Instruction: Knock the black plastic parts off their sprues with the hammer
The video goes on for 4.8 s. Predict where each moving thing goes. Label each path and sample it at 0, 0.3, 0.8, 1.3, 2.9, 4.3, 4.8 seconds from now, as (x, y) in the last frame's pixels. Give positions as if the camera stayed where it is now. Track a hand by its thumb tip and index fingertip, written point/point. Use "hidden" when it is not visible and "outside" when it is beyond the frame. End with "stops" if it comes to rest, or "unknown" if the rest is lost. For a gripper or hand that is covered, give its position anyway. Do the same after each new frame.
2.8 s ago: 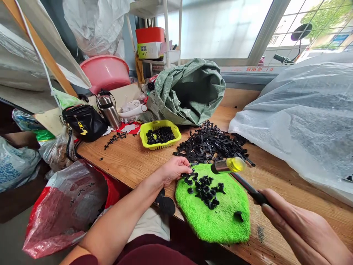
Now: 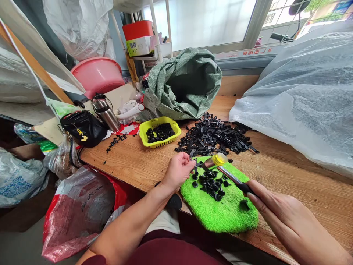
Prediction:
hammer with yellow tip and black grip: (233, 178) (225, 180) (218, 182) (217, 181) (259, 188) hidden hidden
black plastic sprue with parts: (195, 164) (194, 164) (192, 165) (191, 163) (185, 188) (208, 162) (209, 163)
left hand: (198, 161)/(190, 163) (197, 162)/(189, 164) (196, 164)/(188, 164) (193, 163)/(188, 165) (186, 182)/(191, 183) (210, 156)/(203, 155) (210, 156)/(203, 156)
right hand: (252, 194)/(249, 205) (244, 193)/(241, 200) (242, 198)/(238, 207) (237, 198)/(234, 205) (268, 217)/(250, 201) unknown

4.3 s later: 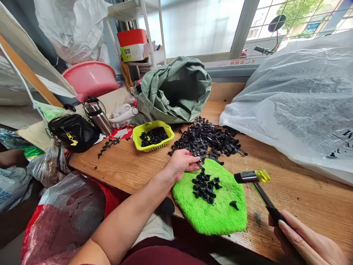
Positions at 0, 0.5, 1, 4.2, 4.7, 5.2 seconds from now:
left hand: (202, 159)/(195, 158) (202, 159)/(195, 159) (202, 159)/(193, 157) (186, 202)/(198, 200) (179, 152)/(184, 150) (185, 152)/(180, 154)

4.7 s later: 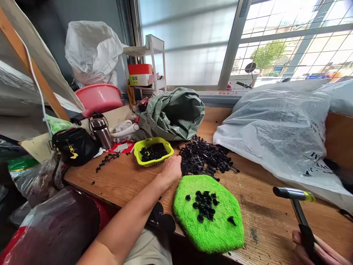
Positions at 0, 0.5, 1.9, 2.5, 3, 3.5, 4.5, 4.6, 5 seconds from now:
hammer with yellow tip and black grip: hidden hidden (306, 230) (305, 228) (299, 225) (294, 222) (220, 202) (233, 194) (218, 197)
black plastic sprue with parts: hidden hidden (173, 186) (189, 184) stops
left hand: (178, 168)/(182, 165) (183, 168)/(178, 170) (179, 185)/(175, 183) (193, 186)/(193, 183) stops

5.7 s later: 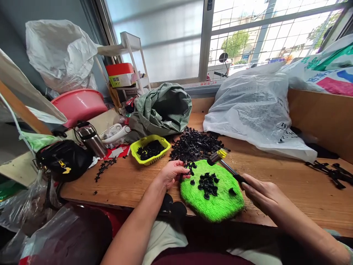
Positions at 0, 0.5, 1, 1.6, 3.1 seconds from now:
hammer with yellow tip and black grip: (232, 171) (231, 175) (222, 179) (215, 183) (235, 175)
black plastic sprue with parts: (189, 167) (190, 172) (190, 173) (188, 173) (193, 191)
left hand: (193, 173)/(187, 168) (192, 176)/(187, 172) (192, 177)/(187, 171) (193, 177)/(186, 171) (195, 183)/(197, 185)
right hand: (240, 182)/(237, 188) (240, 188)/(231, 187) (234, 190)/(226, 187) (228, 193)/(226, 199) (245, 194)/(237, 197)

